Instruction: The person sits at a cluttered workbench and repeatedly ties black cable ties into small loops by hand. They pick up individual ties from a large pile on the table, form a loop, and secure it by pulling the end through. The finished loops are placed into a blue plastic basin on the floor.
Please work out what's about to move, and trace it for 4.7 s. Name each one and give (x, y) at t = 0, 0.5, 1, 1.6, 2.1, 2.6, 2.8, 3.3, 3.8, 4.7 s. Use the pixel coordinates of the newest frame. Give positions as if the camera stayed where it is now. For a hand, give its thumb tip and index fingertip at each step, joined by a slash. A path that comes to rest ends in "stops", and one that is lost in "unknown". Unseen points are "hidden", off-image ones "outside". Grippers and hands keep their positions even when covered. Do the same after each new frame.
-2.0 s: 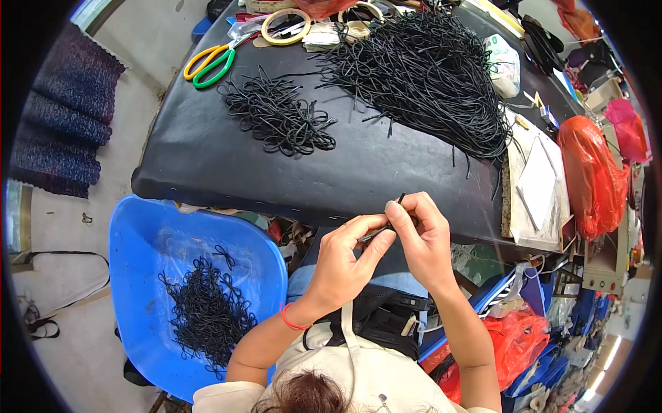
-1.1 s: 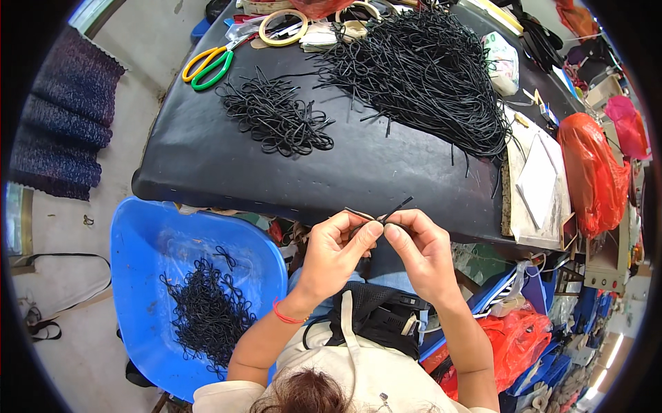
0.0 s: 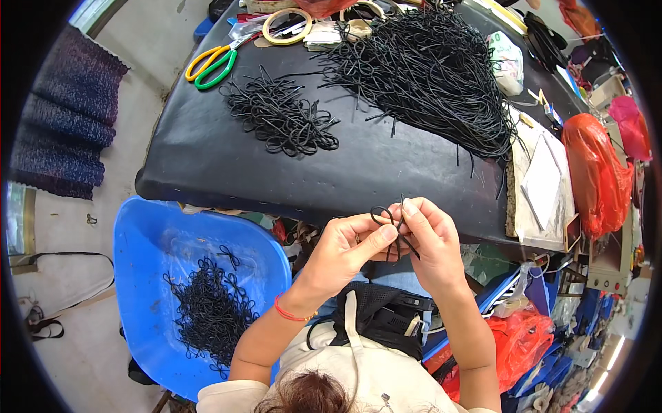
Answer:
black cord tie: (396, 227) (380, 206) (381, 211) (383, 212) hidden hidden hidden hidden hidden hidden
small bunch of tied black loops: (281, 116) (281, 116) (281, 116) (281, 116) (281, 116) (277, 127) (208, 217) hidden hidden hidden
left hand: (390, 227)/(404, 228) (374, 206)/(380, 197) (381, 214)/(382, 222) (384, 220)/(387, 223) (327, 162)/(319, 161) (282, 107)/(270, 94) (197, 213)/(197, 205) (267, 168)/(266, 139) (387, 194)/(397, 173) (359, 194)/(368, 192)
right hand: (410, 201)/(394, 213) (415, 206)/(393, 211) (395, 222)/(388, 213) (397, 205)/(390, 219) (406, 200)/(402, 195) (296, 145)/(304, 107) (222, 243)/(213, 209) (436, 105)/(439, 95) (419, 191)/(412, 173) (389, 205)/(378, 180)

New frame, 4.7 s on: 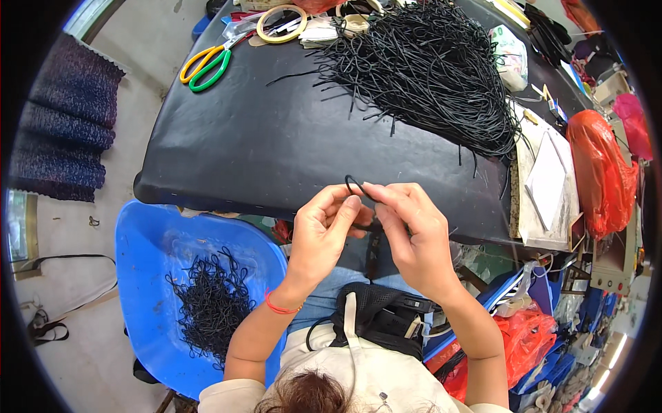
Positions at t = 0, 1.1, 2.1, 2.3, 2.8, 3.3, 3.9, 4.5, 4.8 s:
black cord tie: (360, 192) (338, 192) (380, 212) (374, 213) (375, 211) (381, 234) (378, 238) (384, 225) (380, 225)
left hand: (356, 197)/(365, 195) (337, 186)/(350, 183) (370, 225)/(379, 207) (364, 218)/(370, 206) (370, 221)/(366, 209) (380, 242)/(374, 218) (382, 240)/(375, 229) (378, 236)/(380, 229) (378, 234)/(381, 229)
right hand: (387, 208)/(375, 184) (389, 222)/(390, 209) (394, 229)/(387, 218) (381, 247)/(368, 232) (379, 218)/(388, 213) (384, 211)/(382, 212) (383, 221)/(384, 234) (398, 207)/(395, 218) (392, 227)/(388, 227)

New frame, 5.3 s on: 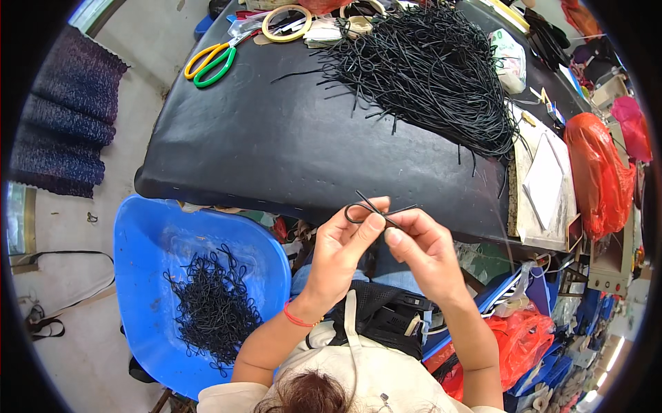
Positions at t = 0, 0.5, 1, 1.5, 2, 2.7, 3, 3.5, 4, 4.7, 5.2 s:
black cord tie: (380, 215) (388, 236) (390, 232) (398, 230) (413, 244) (392, 209) (391, 214) (390, 217) (394, 220) (395, 215) (344, 176)
left hand: (374, 211)/(380, 202) (385, 231)/(400, 232) (383, 228)/(396, 223) (401, 237)/(403, 234) (408, 254)/(409, 246) (376, 207)/(390, 193) (385, 221)/(390, 206) (383, 221)/(387, 208) (387, 224)/(391, 214) (376, 210)/(393, 205) (336, 173)/(329, 160)
right hand: (393, 233)/(387, 225) (400, 207)/(388, 218) (417, 185)/(394, 204) (412, 217)/(410, 229) (428, 213)/(418, 231) (426, 206)/(414, 200) (403, 215)/(398, 214) (401, 222)/(396, 218) (406, 225)/(399, 222) (425, 198)/(400, 212) (443, 153)/(443, 148)

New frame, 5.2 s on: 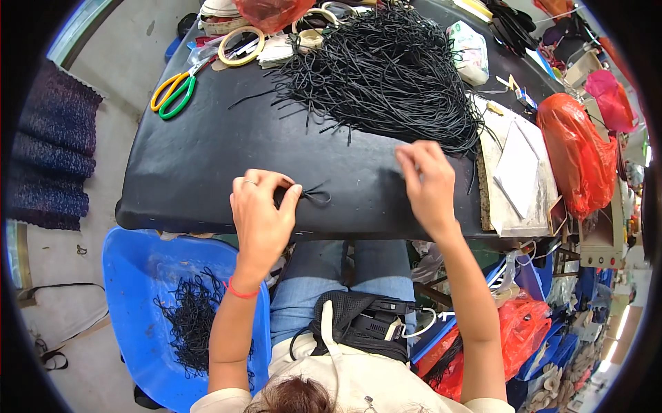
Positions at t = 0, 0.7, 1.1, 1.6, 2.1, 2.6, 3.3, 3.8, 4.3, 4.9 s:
black cord tie: hidden (386, 198) (381, 197) (331, 199) (342, 215) (364, 244) (343, 222) (341, 220) (348, 242) (355, 240)
left hand: (295, 191)/(287, 180) (371, 202)/(379, 184) (347, 234)/(354, 230) (332, 211)/(342, 206) (330, 218)/(340, 216) (344, 253)/(350, 243) (333, 230)/(337, 215) (335, 232)/(337, 220) (343, 253)/(340, 228) (347, 251)/(349, 245)
right hand: (401, 157)/(401, 152) (397, 211)/(398, 195) (416, 185)/(423, 177) (353, 220)/(350, 206) (362, 222)/(360, 209) (375, 225)/(371, 216) (352, 243)/(348, 237) (348, 227)/(355, 215) (356, 215)/(354, 218) (373, 206)/(364, 219)

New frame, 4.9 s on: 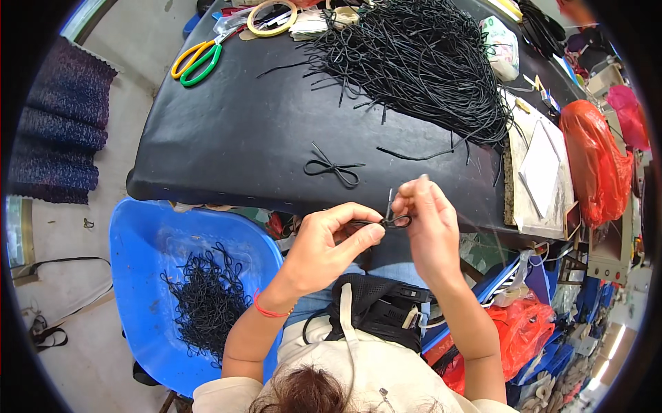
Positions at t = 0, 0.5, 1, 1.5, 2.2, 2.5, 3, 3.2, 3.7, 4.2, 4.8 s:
black cord tie: (388, 220) (386, 229) (381, 218) (381, 226) (403, 216) (387, 209) (398, 233) (387, 216) (389, 212) (382, 211) (391, 224)
left hand: (379, 231)/(380, 225) (387, 240)/(388, 236) (376, 230)/(379, 224) (379, 236)/(380, 234) (394, 244)/(386, 218) (385, 210)/(394, 202) (392, 230)/(400, 232) (381, 217)/(388, 212) (383, 218)/(382, 217) (377, 216)/(379, 217) (390, 237)/(391, 223)
right hand: (409, 186)/(397, 199) (395, 205)/(398, 221) (391, 218)/(388, 216) (395, 236)/(388, 227) (419, 190)/(411, 215) (418, 195)/(410, 199) (408, 195)/(393, 215) (415, 179)/(392, 183) (397, 218)/(394, 214) (393, 223)/(388, 214) (398, 206)/(405, 220)

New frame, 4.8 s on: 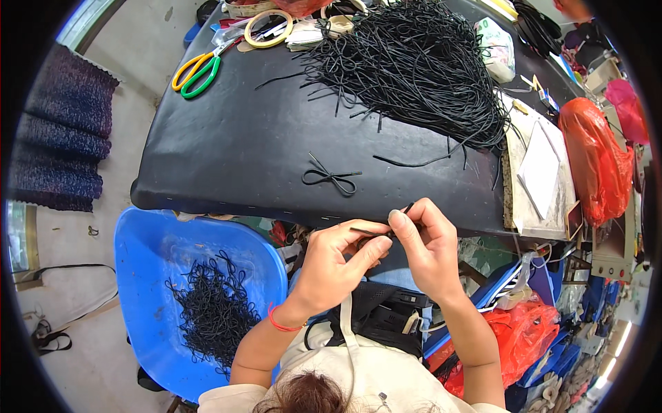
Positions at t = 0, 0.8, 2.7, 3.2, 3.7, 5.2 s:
black cord tie: (385, 231) (370, 214) (297, 127) stops
black cord tie: (418, 165) (418, 165) (358, 206) (382, 226) (367, 214) (376, 231)
left hand: (386, 243)/(387, 229) (359, 211)/(364, 206) (348, 208)/(360, 205) (364, 228)/(370, 225) (354, 214)/(362, 202) (378, 241)/(381, 242)
right hand: (394, 213)/(402, 226) (406, 193)/(376, 210) (376, 214)/(375, 199) (398, 213)/(394, 202) (374, 241)/(359, 230) (384, 207)/(384, 220)

